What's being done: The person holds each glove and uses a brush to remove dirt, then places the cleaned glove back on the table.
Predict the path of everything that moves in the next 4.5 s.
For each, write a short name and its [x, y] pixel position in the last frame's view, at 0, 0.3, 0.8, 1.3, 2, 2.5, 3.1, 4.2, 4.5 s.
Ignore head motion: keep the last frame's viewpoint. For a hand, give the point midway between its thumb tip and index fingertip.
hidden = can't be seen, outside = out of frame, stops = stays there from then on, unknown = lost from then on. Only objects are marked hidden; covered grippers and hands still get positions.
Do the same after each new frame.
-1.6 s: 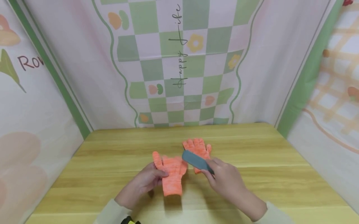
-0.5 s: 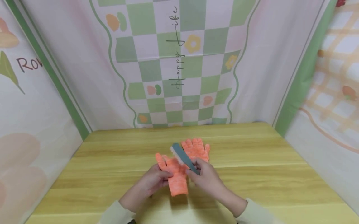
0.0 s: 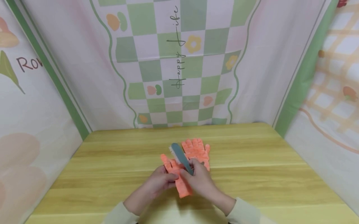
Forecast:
orange knit glove: [178, 175] [179, 171] [181, 163] [181, 162] [185, 163] [180, 166] [178, 168] [174, 169] [173, 164]
blue-gray cleaning brush: [183, 159] [184, 158] [183, 157] [185, 155] [190, 151] [190, 157] [192, 154] [202, 153] [193, 162]
brown clump of dirt: hidden hidden hidden hidden [184, 170] [180, 172] [179, 173] [174, 176] [174, 175]
left hand: [188, 170] [184, 170] [187, 165] [184, 164] [181, 163] [188, 158] [182, 160] [179, 165] [179, 163]
right hand: [189, 168] [186, 168] [190, 168] [191, 166] [195, 162] [191, 166] [194, 164] [210, 161] [203, 170]

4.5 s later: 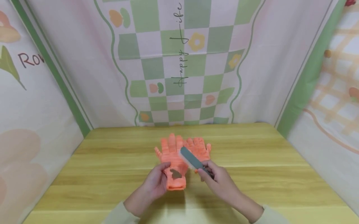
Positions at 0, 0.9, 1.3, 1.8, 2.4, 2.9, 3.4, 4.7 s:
blue-gray cleaning brush: [195, 162] [188, 173] [191, 173] [197, 172] [184, 168] [187, 170] [192, 171] [191, 172]
left hand: [181, 162] [181, 159] [178, 157] [174, 155] [180, 155] stops
right hand: [205, 169] [199, 178] [203, 179] [208, 176] [197, 173] [200, 175] [204, 175] [203, 177]

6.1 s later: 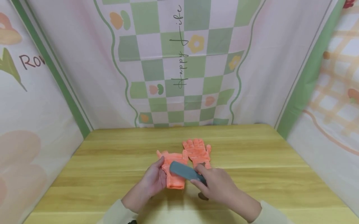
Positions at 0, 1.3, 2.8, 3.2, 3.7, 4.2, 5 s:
blue-gray cleaning brush: [187, 172] [187, 172] [190, 176] [194, 177] [188, 169] [195, 182] [189, 174]
right hand: [200, 178] [198, 177] [203, 184] [206, 179] [200, 175] [206, 184] [201, 179]

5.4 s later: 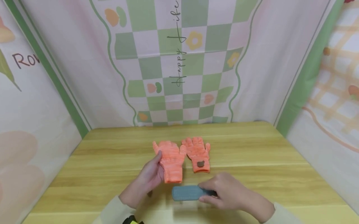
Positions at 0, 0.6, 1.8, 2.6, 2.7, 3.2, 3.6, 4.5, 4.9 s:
orange knit glove: [171, 161] [176, 164] [174, 163] [172, 161] [170, 160] [163, 151] [158, 144] [161, 149] [162, 151]
blue-gray cleaning brush: [192, 193] [187, 166] [192, 168] [196, 173] [198, 177] [203, 179] stops
left hand: [173, 151] [180, 154] [178, 154] [175, 152] [172, 151] [165, 141] [162, 135] [167, 141] [166, 144]
right hand: [205, 194] [199, 172] [203, 171] [207, 177] [210, 181] [215, 182] [216, 181] [217, 183] [217, 186]

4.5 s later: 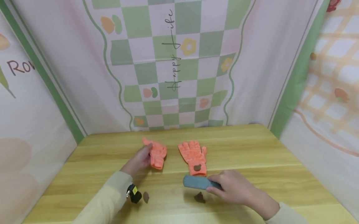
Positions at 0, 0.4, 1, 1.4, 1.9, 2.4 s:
blue-gray cleaning brush: [201, 184] [201, 184] [201, 184] [202, 184] [207, 183] [215, 180]
left hand: [163, 145] [163, 148] [159, 152] [157, 153] [157, 150] [173, 148]
right hand: [213, 185] [214, 188] [214, 190] [215, 189] [219, 185] [227, 182]

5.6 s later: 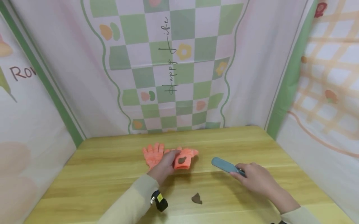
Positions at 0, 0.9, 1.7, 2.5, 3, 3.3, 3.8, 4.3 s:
orange knit glove: hidden [174, 162] [173, 167] [170, 167] [168, 167] [167, 167] [167, 167] [172, 169]
blue-gray cleaning brush: [228, 167] [212, 164] [187, 165] [182, 171] [186, 172] [188, 172] [192, 168] [180, 171]
right hand: [239, 171] [224, 168] [199, 171] [194, 175] [198, 177] [200, 176] [203, 172] [193, 177]

